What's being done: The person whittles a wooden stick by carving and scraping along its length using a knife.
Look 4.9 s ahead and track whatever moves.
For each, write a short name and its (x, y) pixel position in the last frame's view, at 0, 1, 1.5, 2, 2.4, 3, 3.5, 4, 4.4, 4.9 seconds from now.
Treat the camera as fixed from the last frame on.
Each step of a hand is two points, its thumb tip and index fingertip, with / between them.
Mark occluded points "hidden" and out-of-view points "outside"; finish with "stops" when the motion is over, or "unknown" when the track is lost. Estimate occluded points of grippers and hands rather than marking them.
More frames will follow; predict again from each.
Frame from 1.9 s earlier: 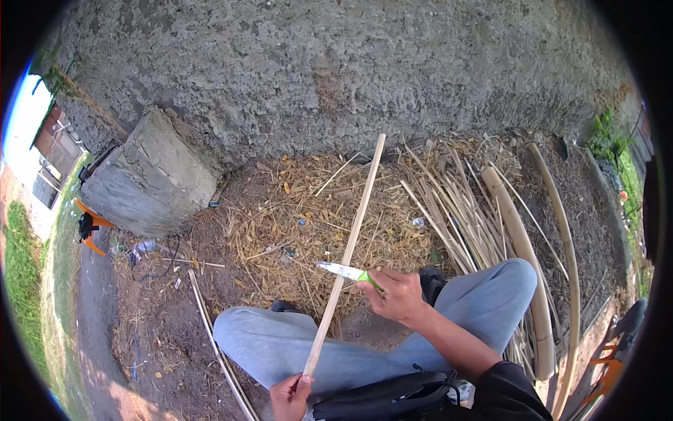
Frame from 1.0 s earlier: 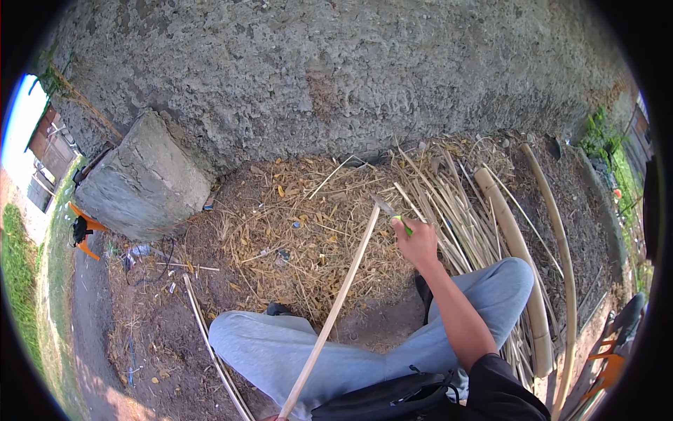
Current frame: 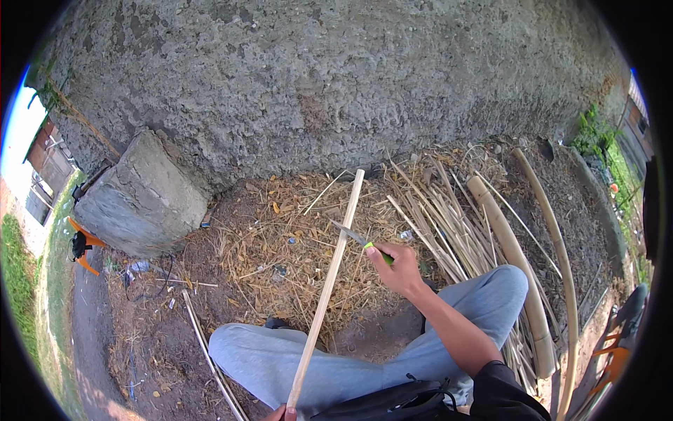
long flat bamboo stick: (327, 289) (336, 296) (319, 309) (320, 314) (325, 311) (317, 327) (325, 344) (316, 331) (318, 335) (312, 338)
green-handled knife: (365, 243) (382, 249) (397, 251) (388, 264) (399, 247) (356, 289) (407, 244) (355, 299) (358, 285) (377, 264)
left hand: (290, 409)/(291, 408) (289, 408)/(278, 401) (195, 386)/(187, 384) (334, 325)/(318, 309) (311, 337)/(306, 329) (295, 379)/(290, 372) (291, 408)/(288, 402) (292, 388)/(289, 384) (293, 393)/(289, 390) (293, 396)/(288, 390)
right hand: (370, 249)/(373, 247) (364, 252)/(357, 261) (383, 241)/(382, 254) (373, 254)/(368, 268) (392, 246)/(378, 254) (360, 296)/(368, 286) (404, 245)/(411, 258) (358, 305)/(363, 296) (359, 291)/(368, 288) (381, 267)/(378, 274)

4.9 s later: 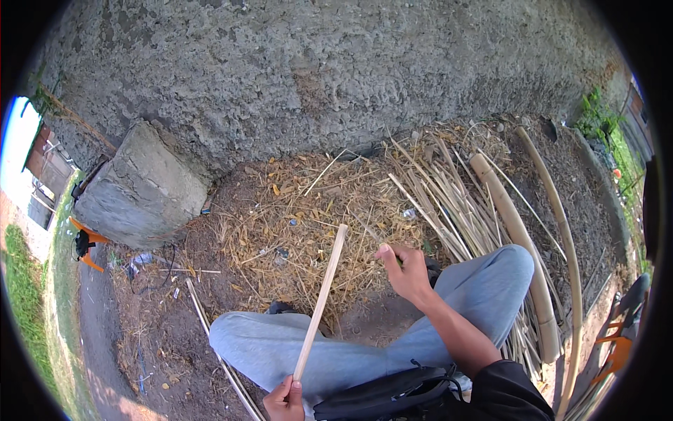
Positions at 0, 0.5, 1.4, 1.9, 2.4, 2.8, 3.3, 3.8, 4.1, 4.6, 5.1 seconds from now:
long flat bamboo stick: (316, 321) (315, 310) (319, 325) (316, 324) (310, 321) (324, 322) (333, 332) (321, 323) (321, 329) (314, 334) (324, 332)
green-handled knife: (381, 243) (344, 293) (391, 224) (343, 294) (367, 248) (337, 309) (394, 233) (354, 291) (364, 267) (386, 233) (351, 288)
left hand: (298, 382)/(292, 376) (307, 373)/(299, 365) (302, 386)/(300, 379) (300, 384)/(297, 378) (298, 382)/(300, 378) (312, 379)/(318, 374) (307, 398)/(307, 395) (305, 382)/(309, 379) (306, 386)/(311, 384) (301, 392)/(305, 393) (304, 387)/(310, 399)
right hand: (384, 247)/(382, 253) (346, 301)/(352, 295) (395, 228)/(397, 245) (344, 302)/(353, 295) (368, 255)/(373, 259) (340, 319)/(349, 309) (392, 237)/(402, 248) (354, 300)/(364, 293) (364, 275)/(376, 271) (388, 240)/(394, 249) (353, 298)/(362, 289)

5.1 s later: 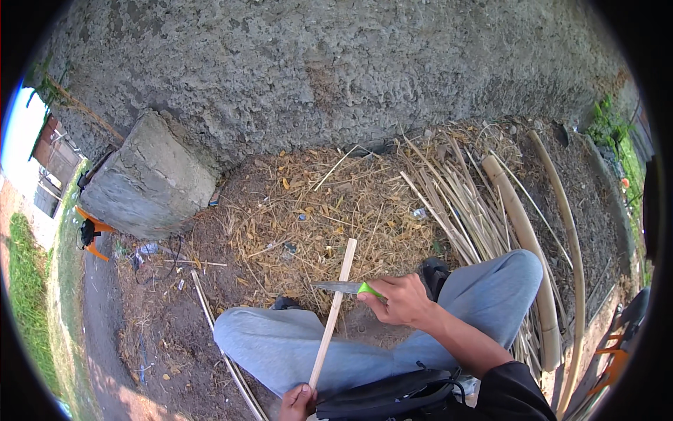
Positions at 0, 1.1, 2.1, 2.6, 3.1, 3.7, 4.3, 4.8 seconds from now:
long flat bamboo stick: (329, 330) (314, 319) (317, 330) (326, 317) (332, 318) (326, 323) (317, 312) (316, 317)
green-handled knife: (360, 288) (351, 298) (414, 217) (351, 294) (341, 295) (439, 201) (359, 278) (345, 301)
left hand: (307, 385)/(312, 398) (299, 375)/(307, 392) (298, 385)/(304, 401) (307, 377)/(308, 383) (308, 376)/(310, 384) (306, 375)/(305, 379) (297, 369)/(305, 384) (295, 372)/(300, 391)
right hand: (361, 298)/(370, 289) (352, 308)/(361, 300) (411, 220)/(416, 236) (341, 301)/(346, 285) (356, 296)/(349, 286) (426, 210)/(421, 223) (360, 290)/(364, 280) (345, 313)/(353, 301)

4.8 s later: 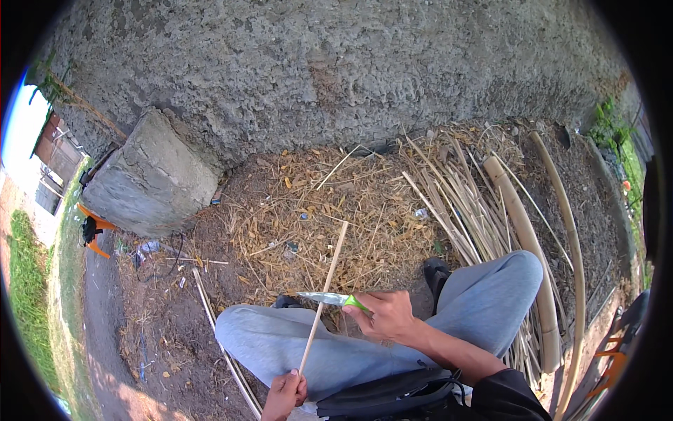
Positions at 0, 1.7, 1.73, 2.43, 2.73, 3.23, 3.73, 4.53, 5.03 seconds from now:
long flat bamboo stick: (318, 316) (331, 324) (333, 327) (341, 313) (334, 312) (336, 314) (339, 321) stops
green-handled knife: (347, 300) (376, 252) (388, 241) (364, 295) (362, 295) (362, 295) (356, 310) (379, 278) (356, 312)
left hand: (296, 370)/(300, 389) (300, 379)/(305, 395) (300, 380)/(305, 395) (313, 373)/(318, 385) (317, 375)/(319, 383) (315, 374)/(320, 373) (316, 378)/(321, 377) (313, 379)/(318, 395) (316, 375)/(319, 392)
right hand: (346, 312)/(354, 300) (375, 257)/(386, 260) (388, 248)/(397, 256) (364, 303)/(372, 299) (362, 304)/(371, 299) (362, 305)/(371, 300) (356, 320)/(366, 309) (382, 282)/(384, 289) (357, 322)/(368, 315)

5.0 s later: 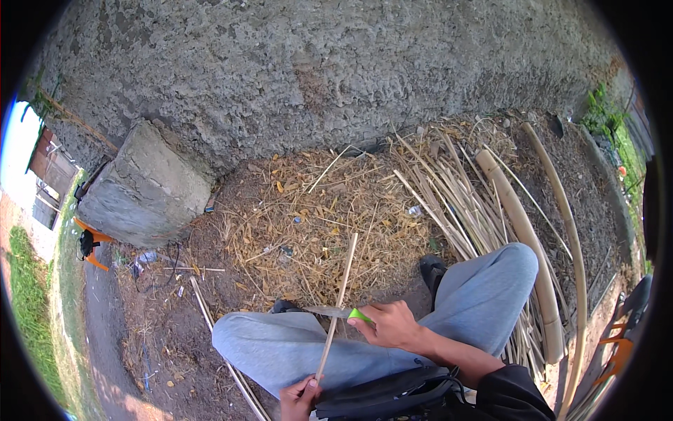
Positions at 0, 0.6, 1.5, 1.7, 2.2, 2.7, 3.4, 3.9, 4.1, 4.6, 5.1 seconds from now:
long flat bamboo stick: (333, 324) (339, 337) (341, 340) (319, 332) (323, 324) (330, 336) (321, 337) (325, 336) stops
green-handled knife: (350, 314) (410, 226) (399, 237) (376, 264) (345, 313) (363, 276) (342, 324) (352, 295) (353, 287) (354, 295) (357, 281)
left hand: (314, 379)/(319, 395) (307, 394)/(315, 404) (305, 400)/(312, 413) (303, 387)/(311, 402) (312, 383)/(321, 390) (312, 392)/(318, 399) (302, 387)/(314, 401) (311, 391)/(319, 397) stops
right hand: (352, 324)/(362, 316) (406, 235)/(410, 250) (394, 248)/(406, 263) (376, 269)/(385, 281) (346, 319)/(358, 315) (359, 286)/(372, 285) (344, 331)/(356, 324) (355, 297)/(368, 294) (353, 302)/(365, 298) (354, 305)/(366, 301) (355, 293)/(368, 291)

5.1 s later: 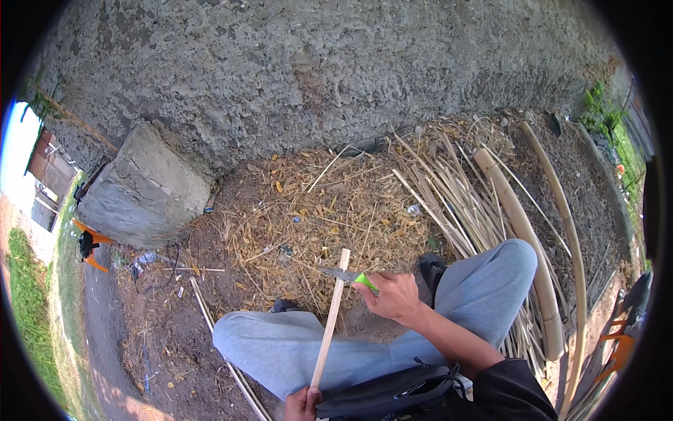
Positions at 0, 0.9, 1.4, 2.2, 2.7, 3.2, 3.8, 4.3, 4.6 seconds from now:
green-handled knife: (357, 278) (366, 284) (401, 224) (360, 278) (341, 311) (341, 322) (350, 287) (355, 289) (348, 297)
right hand: (356, 290)/(369, 288) (366, 288)/(377, 289) (398, 232)/(408, 249) (358, 289)/(371, 287) (346, 319)/(356, 312) (342, 330)/(359, 324) (356, 287)/(371, 286) (358, 294)/(370, 292) (352, 304)/(367, 301)

